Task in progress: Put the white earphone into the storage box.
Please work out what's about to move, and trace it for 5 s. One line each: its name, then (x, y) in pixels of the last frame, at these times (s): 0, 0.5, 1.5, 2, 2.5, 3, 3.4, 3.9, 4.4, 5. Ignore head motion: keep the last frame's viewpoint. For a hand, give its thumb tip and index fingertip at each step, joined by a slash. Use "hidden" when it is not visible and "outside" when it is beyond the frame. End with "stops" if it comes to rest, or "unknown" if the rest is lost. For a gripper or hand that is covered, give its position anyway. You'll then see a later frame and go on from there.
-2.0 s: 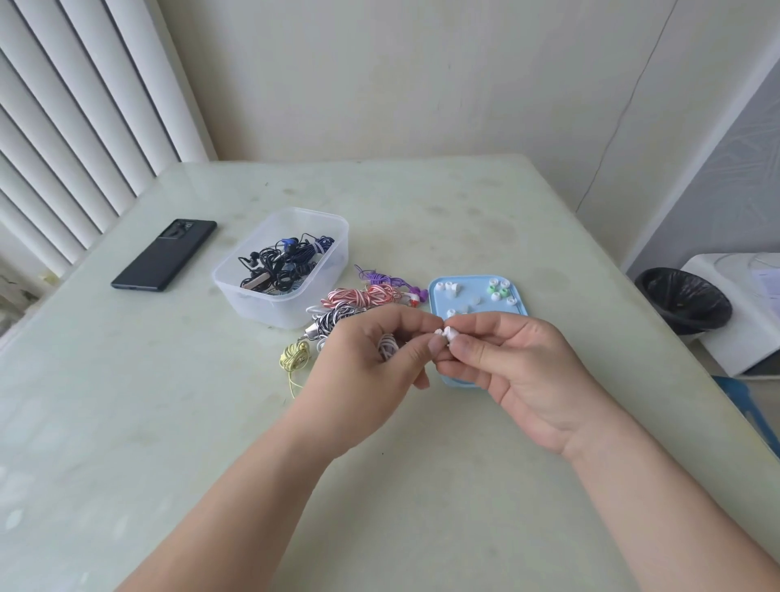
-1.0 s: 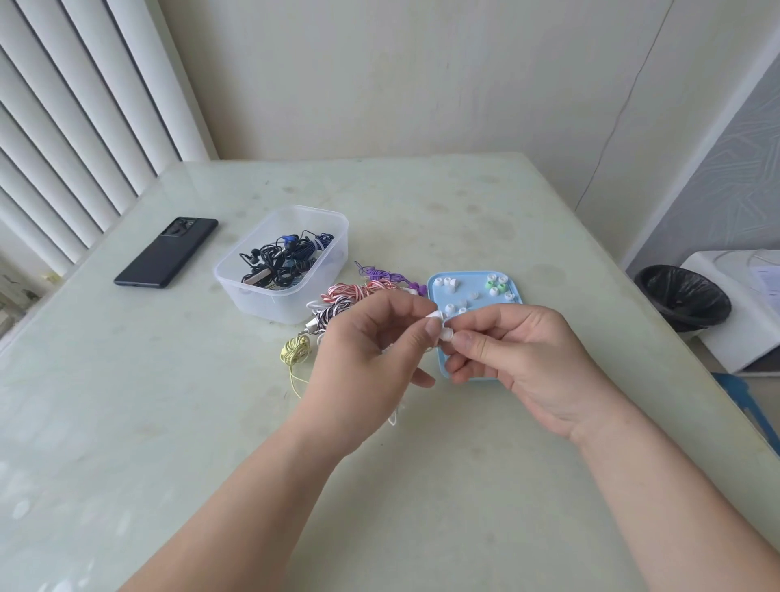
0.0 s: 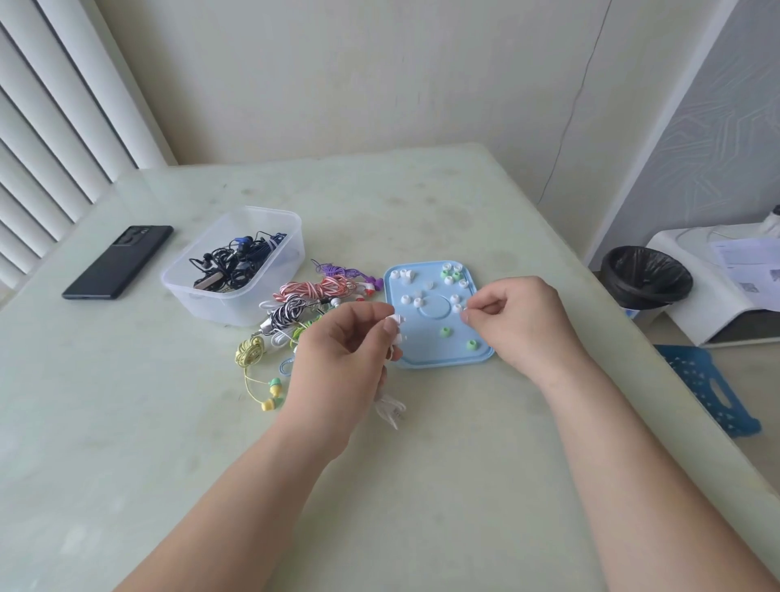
white earphone: (385, 397) (372, 390) (370, 383) (368, 385) (366, 385) (365, 386) (367, 386) (365, 392) (363, 394) (359, 389)
white ear tip: (466, 312) (410, 301) (399, 303) (400, 304) (399, 304) (398, 305) (394, 304) (389, 302) (389, 315) (382, 304)
white ear tip: (457, 309) (457, 309) (457, 309) (457, 309) (457, 309) (457, 309) (457, 309) (457, 309) (457, 309) (429, 291)
left hand: (390, 320)/(394, 321) (382, 316)/(384, 307) (382, 317)/(384, 299) (382, 317)/(387, 306) (382, 316)/(387, 307) (380, 315)/(387, 310) (379, 313)/(384, 308) (374, 312)/(380, 299) (388, 330)/(389, 312) (382, 329)/(378, 302)
right hand: (465, 310)/(467, 313) (418, 307)/(416, 305) (406, 312)/(402, 306) (409, 309)/(403, 307) (407, 310)/(403, 307) (404, 315)/(400, 307) (399, 311)/(398, 306) (426, 316)/(399, 298) (473, 288)/(464, 282) (437, 295)/(436, 296)

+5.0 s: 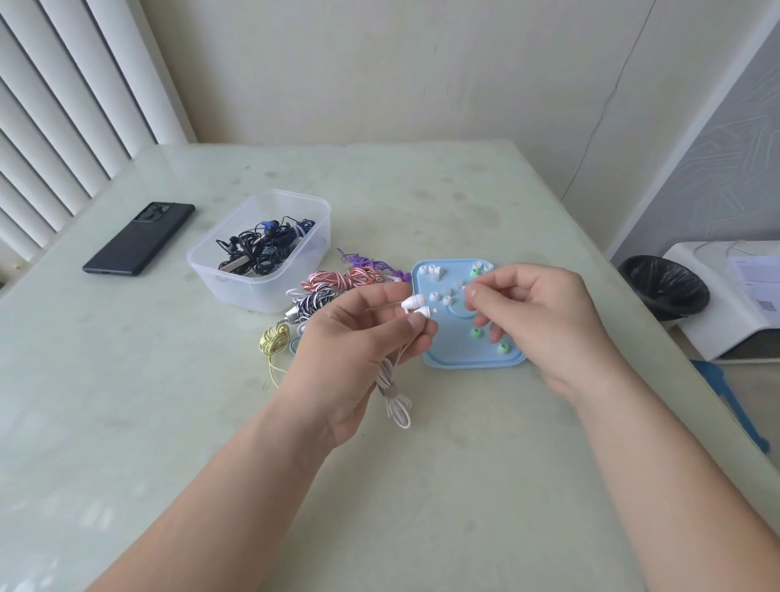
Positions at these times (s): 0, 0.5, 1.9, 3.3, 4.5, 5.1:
white earphone: (391, 386) (394, 383) (396, 384) (392, 391) (424, 301) (344, 234)
white ear tip: (467, 289) (438, 300) (432, 301) (431, 323) hidden hidden
left hand: (419, 325)/(415, 298) (417, 321)/(418, 294) (414, 319)/(410, 293) (418, 326)/(414, 301) (390, 286)/(385, 271) (347, 238)/(349, 237)
right hand: (475, 294)/(473, 296) (449, 310)/(437, 304) (441, 308)/(436, 302) (441, 326)/(440, 320) (414, 323)/(416, 330) (362, 221)/(346, 244)

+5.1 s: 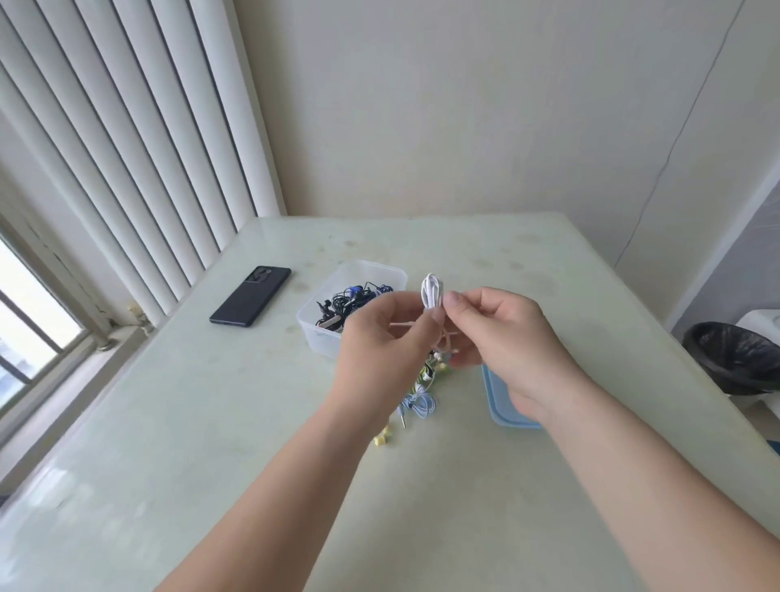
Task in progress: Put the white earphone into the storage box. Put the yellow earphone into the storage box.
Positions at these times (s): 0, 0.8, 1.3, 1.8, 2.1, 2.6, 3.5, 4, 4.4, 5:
white earphone: (434, 308) (391, 320) (370, 327) hidden hidden hidden hidden hidden hidden hidden
yellow earphone: (381, 436) (381, 436) (371, 407) (482, 376) (474, 399) (476, 390) (488, 393) (490, 419) (494, 437) (491, 433)
green ear tip: hidden hidden hidden hidden hidden hidden hidden hidden (568, 412) (523, 386)
left hand: (437, 311)/(438, 310) (385, 322)/(383, 331) (375, 404)/(380, 378) (483, 349)/(480, 353) (470, 386)/(492, 385) (501, 378)/(499, 368) (485, 372)/(483, 352) (490, 379)/(492, 377) (498, 387)/(502, 386) (496, 387)/(501, 377)
right hand: (448, 298)/(434, 316) (434, 329)/(427, 341) (443, 386)/(437, 400) (491, 393)/(473, 384) (514, 377)/(511, 370) (513, 366)/(500, 358) (513, 392)/(500, 377) (504, 393)/(507, 387) (566, 394)/(572, 398) (528, 402)/(524, 384)

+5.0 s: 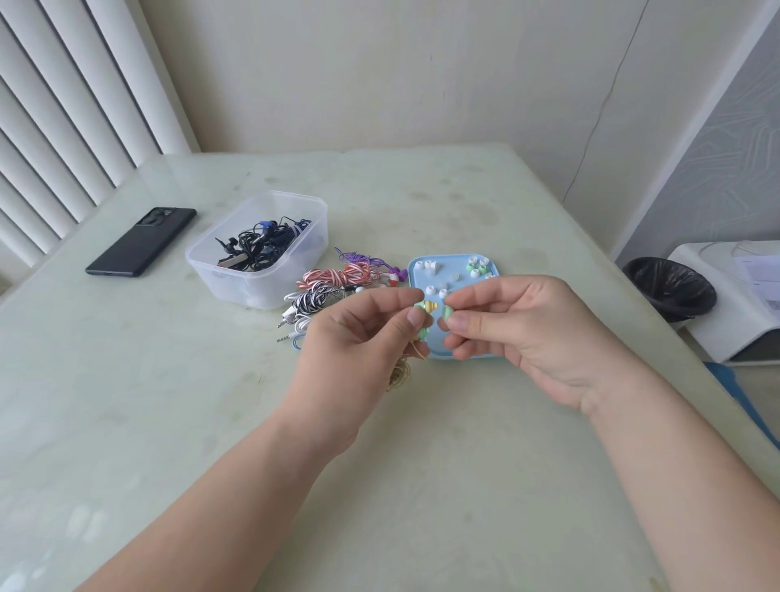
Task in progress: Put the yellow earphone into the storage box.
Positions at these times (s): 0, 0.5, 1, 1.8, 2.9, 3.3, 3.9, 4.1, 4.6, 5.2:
green ear tip: (447, 312) (443, 311) (445, 314) (440, 315) (430, 311) (412, 312) (399, 309) (396, 308) (391, 306) (401, 312)
green ear tip: hidden hidden hidden hidden (464, 327) (450, 312) (439, 315) (436, 316) (433, 315) (437, 326)
left hand: (417, 316)/(422, 303) (422, 318)/(425, 311) (424, 317)/(433, 318) (422, 321)/(430, 321) (412, 315)/(415, 312) (419, 331)/(412, 307) (419, 325)/(412, 294) (413, 322)/(410, 298) (410, 319)/(405, 295) (418, 328)/(413, 304)
right hand: (451, 329)/(448, 310) (456, 321)/(440, 309) (453, 320)/(439, 312) (451, 323)/(441, 308) (465, 324)/(470, 331) (456, 318)/(454, 314) (445, 329)/(440, 310) (442, 328)/(435, 310) (443, 320)/(431, 307) (447, 333)/(435, 320)

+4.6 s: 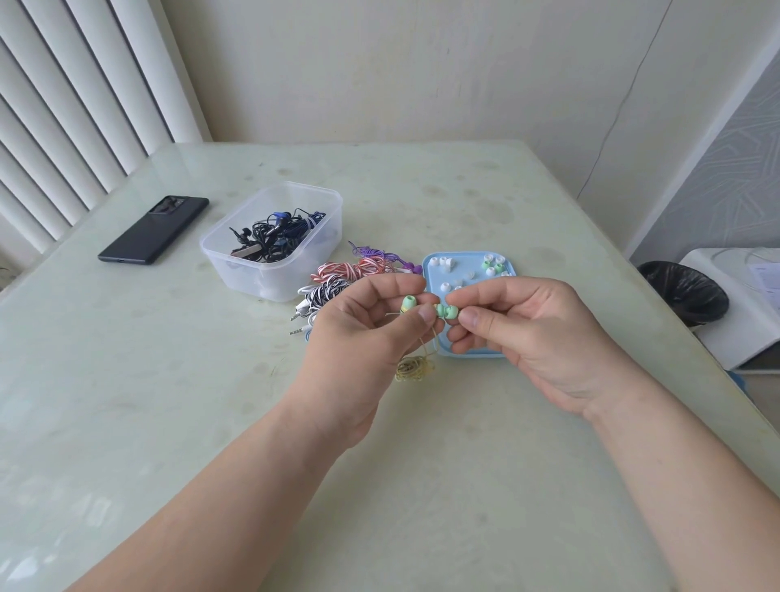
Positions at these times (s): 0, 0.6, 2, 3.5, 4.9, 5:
yellow earphone: (413, 364) (416, 368) (422, 349) (408, 347) (340, 223) (300, 190)
green ear tip: (409, 302) (420, 308) (410, 299) (389, 289) hidden hidden
green ear tip: (452, 312) (456, 324) (447, 301) (424, 291) hidden hidden
left hand: (428, 316)/(424, 291) (437, 325)/(433, 300) (433, 309)/(426, 289) (414, 301)/(402, 280) (346, 236)/(344, 215) (311, 196)/(310, 185)
right hand: (462, 318)/(451, 304) (466, 331)/(454, 317) (457, 314)/(454, 303) (447, 319)/(435, 292) (385, 223)/(376, 236) (368, 223)/(361, 232)

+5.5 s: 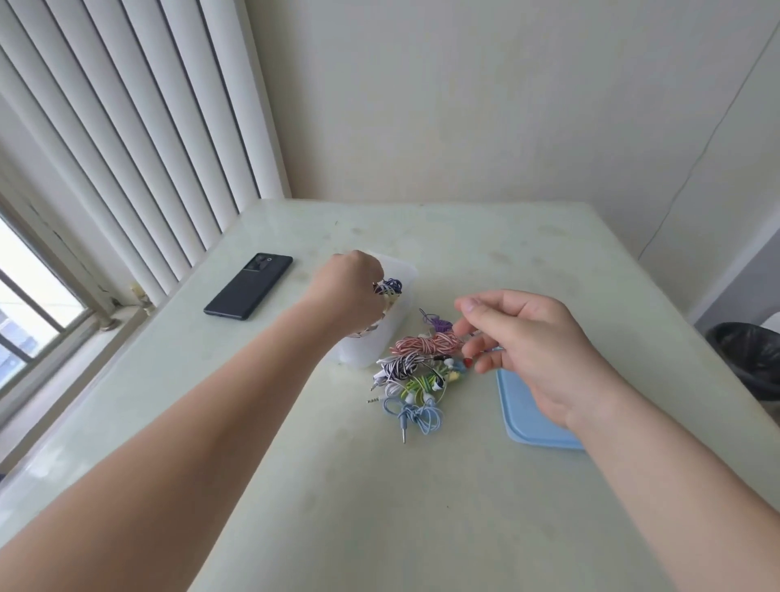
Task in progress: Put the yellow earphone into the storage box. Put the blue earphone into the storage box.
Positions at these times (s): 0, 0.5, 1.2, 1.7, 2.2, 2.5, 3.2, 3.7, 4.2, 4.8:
light blue earphone: (417, 415) (428, 431) (479, 348) (506, 379) (482, 382) (476, 392) (498, 433) (503, 438) (490, 449) (483, 441)
left hand: (369, 301)/(373, 291) (415, 405)/(430, 402) (474, 337)/(462, 341) (499, 361)/(510, 346) (491, 362)/(489, 379) (496, 369)/(492, 380) (489, 390)/(493, 375) (488, 399)/(489, 371) (494, 404)/(506, 399) (478, 398)/(490, 391)
right hand: (466, 307)/(457, 311) (466, 353)/(460, 362) (477, 422)/(482, 348) (510, 390)/(482, 373) (543, 376)/(525, 370) (553, 367)/(533, 381) (516, 406)/(506, 395) (513, 410)/(514, 402) (509, 414)/(515, 394) (508, 405)/(511, 391)

